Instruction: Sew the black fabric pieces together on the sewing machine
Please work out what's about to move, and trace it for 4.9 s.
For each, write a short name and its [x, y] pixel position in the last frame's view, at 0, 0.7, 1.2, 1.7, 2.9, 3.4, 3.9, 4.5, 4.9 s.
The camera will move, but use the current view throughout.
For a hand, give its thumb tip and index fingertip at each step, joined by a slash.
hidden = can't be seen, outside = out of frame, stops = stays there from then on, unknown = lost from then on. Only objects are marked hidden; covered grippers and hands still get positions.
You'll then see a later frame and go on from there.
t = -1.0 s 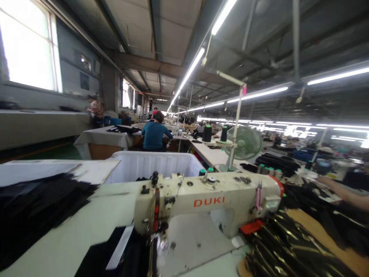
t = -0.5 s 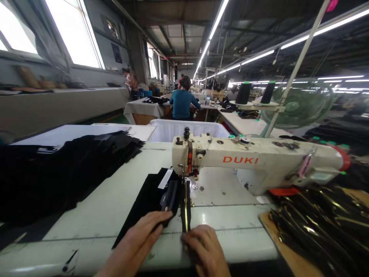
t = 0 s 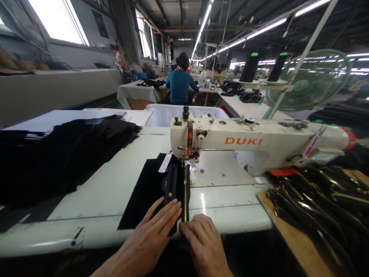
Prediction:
black fabric panel with white label: [151, 191] [151, 195] [154, 198] hidden [156, 181] [157, 175] [156, 180] [159, 166] [158, 165]
black zipper with gold teeth: [186, 196] [187, 198] [190, 202] [189, 196] [187, 197] [184, 188] [188, 197] [187, 184] [188, 181]
left hand: [162, 229]/[184, 212] [167, 234]/[186, 214] [172, 225]/[190, 211] unknown
right hand: [188, 232]/[179, 225] [189, 231]/[180, 224] [199, 194]/[182, 186] [195, 178]/[182, 171] [190, 168]/[192, 170] [188, 159]/[189, 158] [191, 177]/[182, 173] [192, 180]/[184, 181] [192, 179]/[180, 175]

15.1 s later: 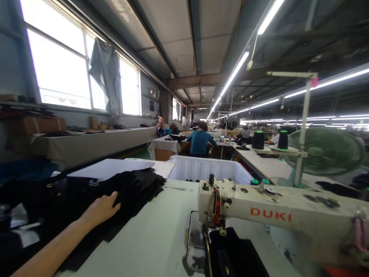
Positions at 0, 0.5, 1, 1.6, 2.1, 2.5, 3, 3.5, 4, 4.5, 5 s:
black fabric panel with white label: [235, 256] [246, 265] outside outside outside outside [252, 276] outside stops
black zipper with gold teeth: [208, 255] [207, 261] outside outside outside outside outside stops
plain black fabric panel: [107, 212] [124, 231] [148, 258] [176, 269] [177, 266] [178, 259] [179, 253] stops

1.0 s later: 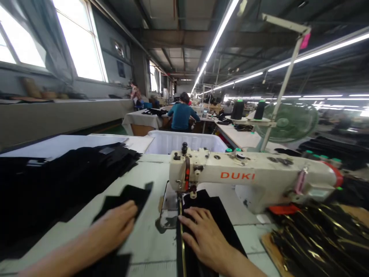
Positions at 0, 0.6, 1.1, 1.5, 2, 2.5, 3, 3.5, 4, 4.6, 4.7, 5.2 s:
black fabric panel with white label: [218, 227] [218, 225] [218, 226] [217, 222] [218, 221] [217, 222] [217, 224] [218, 224] [217, 223] [217, 219] [217, 217] [216, 214]
black zipper with gold teeth: [181, 235] [182, 235] [182, 236] [182, 229] [182, 231] [183, 231] [183, 233] [183, 233] [182, 232] [184, 229] stops
plain black fabric panel: [115, 227] [147, 231] [148, 229] [149, 222] [151, 217] [150, 218] [151, 218] [151, 218] [150, 218] [152, 215] stops
left hand: [143, 220]/[142, 219] [173, 232]/[177, 213] [171, 224]/[179, 211] [172, 226]/[182, 213] [176, 232]/[183, 210] [175, 234]/[182, 212] [175, 234]/[183, 214] [176, 235]/[182, 213] [176, 235]/[182, 213] [176, 229]/[183, 207] [176, 228]/[183, 205] [176, 225]/[185, 204]
right hand: [185, 234]/[180, 218] [183, 233]/[179, 219] [186, 232]/[178, 216] [189, 231]/[179, 216] [188, 229]/[181, 215] [188, 227]/[181, 216] [189, 229]/[181, 216] [189, 229]/[180, 216] [189, 228]/[180, 215] [189, 222]/[180, 210] [189, 221]/[180, 208] [186, 219]/[180, 205]

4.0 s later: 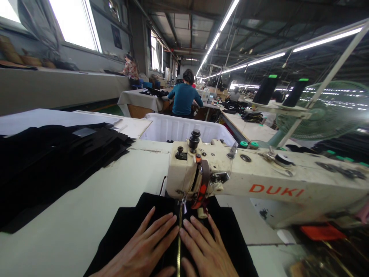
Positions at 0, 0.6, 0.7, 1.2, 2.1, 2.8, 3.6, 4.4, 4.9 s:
black fabric panel with white label: [224, 235] [224, 231] [224, 228] [221, 225] [233, 263] [233, 272] [229, 274] [229, 269] [229, 267]
black zipper with gold teeth: [179, 242] [181, 239] [181, 237] [181, 239] [183, 260] [184, 266] [182, 270] [182, 269] [181, 260]
plain black fabric panel: [136, 235] [139, 231] [140, 229] [141, 227] [127, 267] outside outside [125, 274] [128, 266]
left hand: [171, 261]/[182, 229] [171, 252]/[184, 221] [172, 249]/[184, 218] [172, 244]/[186, 216] outside outside outside outside outside
right hand: [190, 249]/[179, 230] [190, 240]/[179, 222] [190, 238]/[179, 219] [187, 236]/[179, 215] outside outside outside outside outside

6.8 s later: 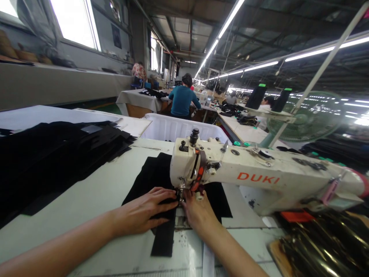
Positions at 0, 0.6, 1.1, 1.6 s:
left hand: [167, 219]/[183, 205] [167, 219]/[183, 206] [165, 216]/[185, 206] [162, 211]/[184, 203]
right hand: [185, 200]/[179, 186] [188, 191]/[185, 188] [186, 211]/[178, 205] [183, 206]/[177, 199]

